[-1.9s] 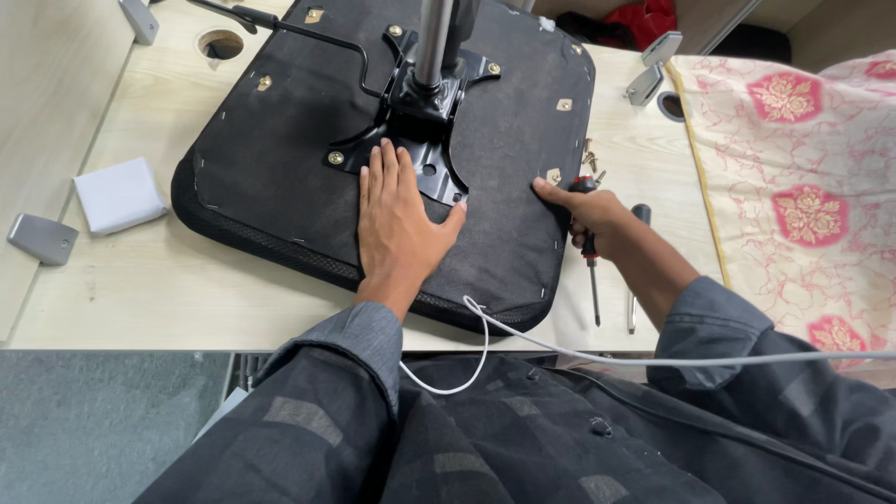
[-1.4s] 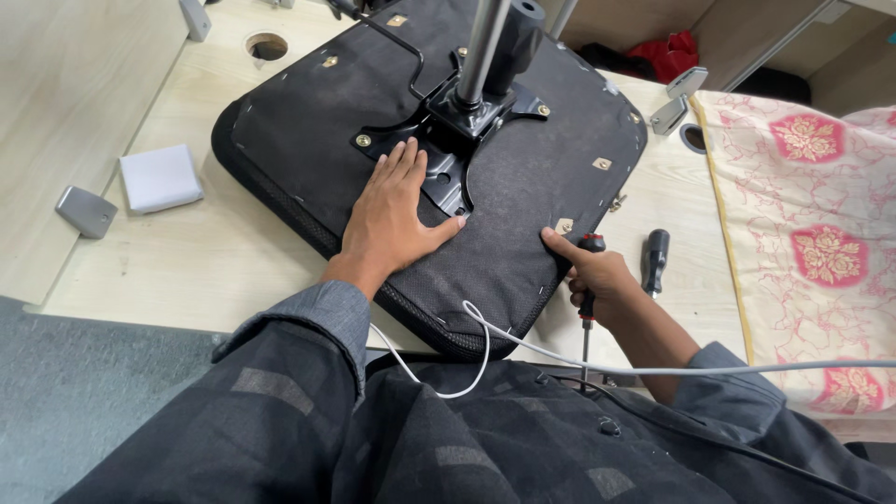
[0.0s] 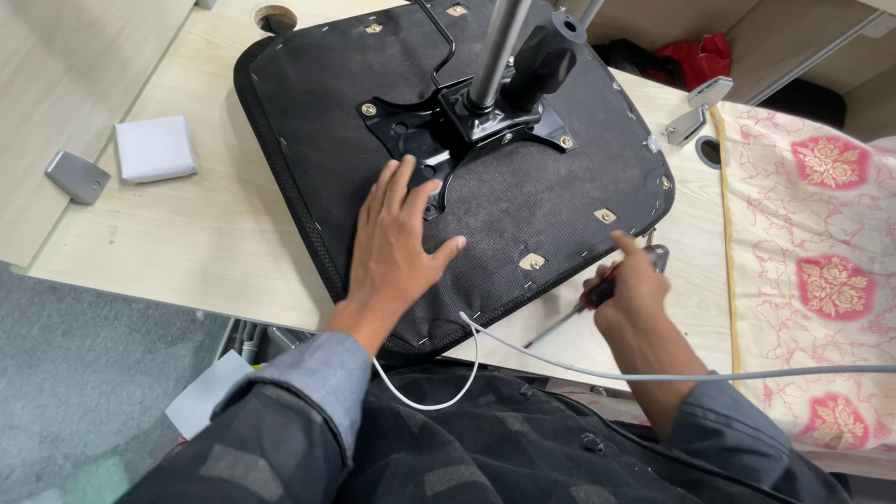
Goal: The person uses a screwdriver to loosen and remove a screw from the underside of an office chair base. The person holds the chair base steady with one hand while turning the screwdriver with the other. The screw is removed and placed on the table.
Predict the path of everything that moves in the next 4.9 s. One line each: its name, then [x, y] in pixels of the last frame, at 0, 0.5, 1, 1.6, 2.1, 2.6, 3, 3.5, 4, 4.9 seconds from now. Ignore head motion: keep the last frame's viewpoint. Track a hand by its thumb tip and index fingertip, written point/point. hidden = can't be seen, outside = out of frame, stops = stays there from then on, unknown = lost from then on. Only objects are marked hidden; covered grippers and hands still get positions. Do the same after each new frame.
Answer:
red and black screwdriver: [594, 295] [628, 201] [621, 208] [605, 203] [602, 203] [598, 201] [603, 198] [614, 203] [599, 203] [609, 205]
left hand: [465, 243]/[433, 182] [536, 266]/[520, 201] [541, 264]/[543, 248] [544, 280]/[540, 249] [541, 269]/[538, 254] [540, 266]/[536, 256] [544, 273]/[537, 254] [538, 294]/[516, 238] [537, 278]/[533, 265] [540, 303]/[506, 206]
right hand: [617, 233]/[620, 258] [690, 151]/[679, 151] [672, 161]/[659, 162] [618, 173]/[627, 156] [591, 188]/[626, 148] [590, 188]/[610, 154] [611, 182]/[643, 126] [614, 186]/[654, 143] [597, 191]/[638, 143] [606, 196]/[629, 148]

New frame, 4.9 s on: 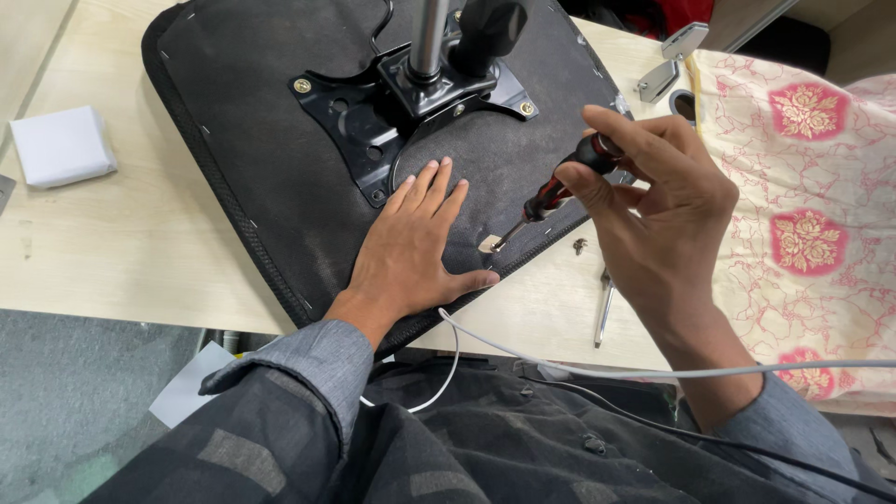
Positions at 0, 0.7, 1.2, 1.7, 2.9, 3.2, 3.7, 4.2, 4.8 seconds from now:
red and black screwdriver: [561, 185] [545, 192] [541, 190] [553, 195] [553, 199] [562, 195] [569, 191] [561, 194] [559, 197]
right hand: [559, 174]/[583, 117] [537, 176]/[560, 123] [525, 198]/[558, 132] [568, 190]/[607, 126] [552, 191]/[588, 142] [566, 186]/[584, 144] [593, 174]/[579, 161] [538, 189]/[559, 168] [546, 175]/[554, 173]

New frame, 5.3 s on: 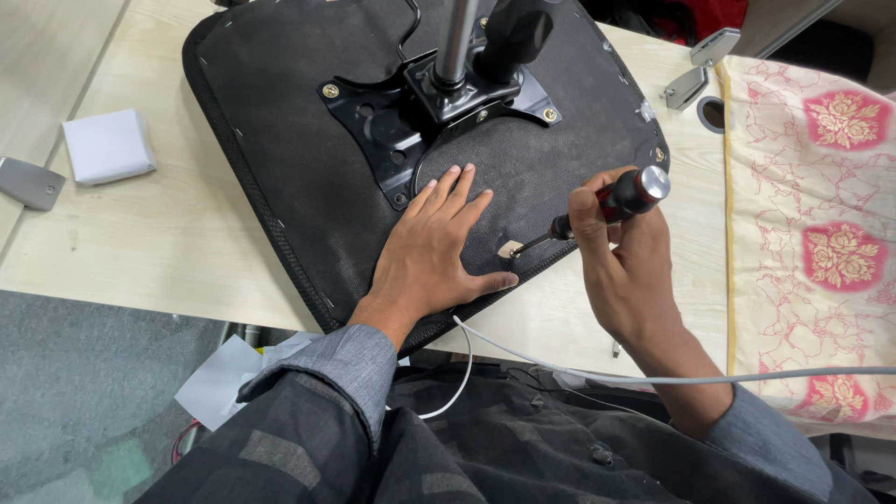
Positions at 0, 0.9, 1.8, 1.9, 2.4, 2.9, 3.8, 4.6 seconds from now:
left hand: [519, 289]/[486, 194] [520, 287]/[487, 193] [522, 288]/[487, 192] [522, 288]/[487, 191] [521, 288]/[486, 194] [522, 290]/[487, 193] [516, 261]/[496, 209] [516, 260]/[497, 212]
right hand: [580, 198]/[581, 210] [566, 218]/[577, 213] [562, 214]/[571, 206] [560, 218]/[569, 201] [575, 204]/[586, 180] [572, 211]/[586, 181] [554, 210]/[579, 180] [553, 204]/[566, 201]

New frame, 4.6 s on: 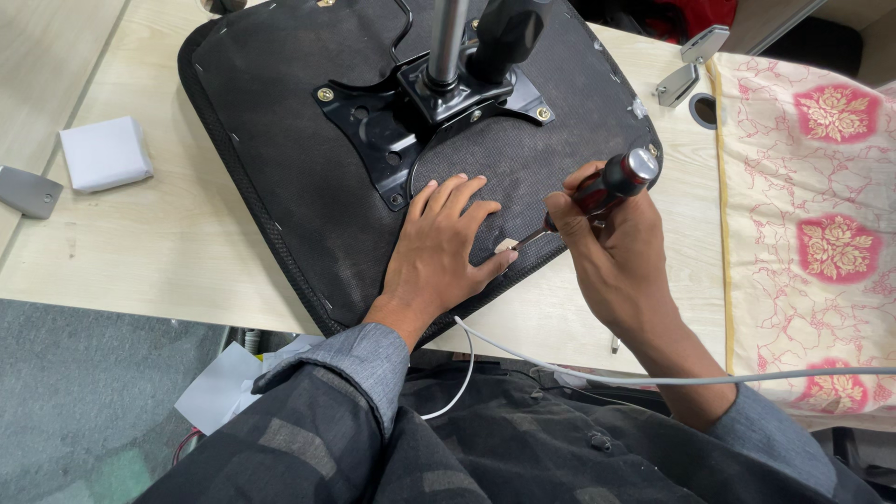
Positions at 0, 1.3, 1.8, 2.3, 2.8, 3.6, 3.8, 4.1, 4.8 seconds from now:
right hand: [548, 201]/[561, 197] [556, 199]/[587, 155] [567, 195]/[579, 173] [558, 197]/[587, 157] [563, 189]/[571, 167] [583, 181]/[591, 146] [559, 188]/[569, 165] [557, 193]/[575, 144] [554, 195]/[569, 161]

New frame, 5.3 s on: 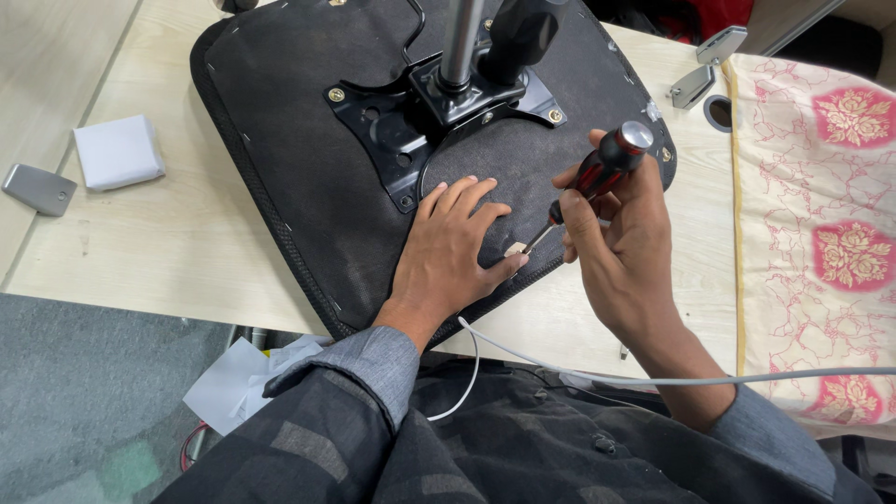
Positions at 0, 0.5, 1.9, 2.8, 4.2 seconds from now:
right hand: [572, 197]/[593, 142] [568, 194]/[575, 165] [561, 200]/[577, 156] [556, 203]/[577, 157] [570, 191]/[593, 154]

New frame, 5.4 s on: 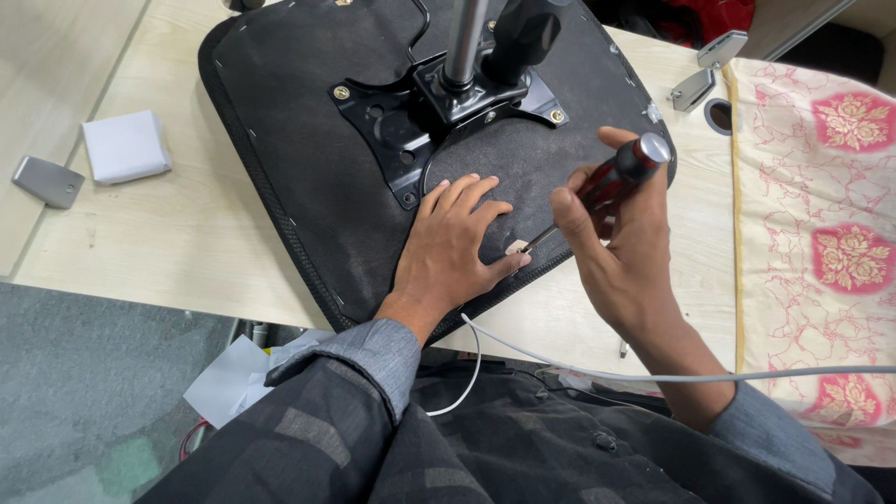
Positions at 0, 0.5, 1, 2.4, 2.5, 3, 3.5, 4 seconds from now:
red and black screwdriver: [588, 199] [576, 198] [582, 197] [582, 195] [583, 193] [569, 194] [586, 196] [583, 196]
right hand: [559, 199]/[601, 145] [557, 201]/[579, 146] [561, 204]/[588, 159] [574, 204]/[602, 141] [577, 201]/[603, 139] [563, 205]/[586, 165] [580, 206]/[600, 160] [566, 195]/[589, 152]

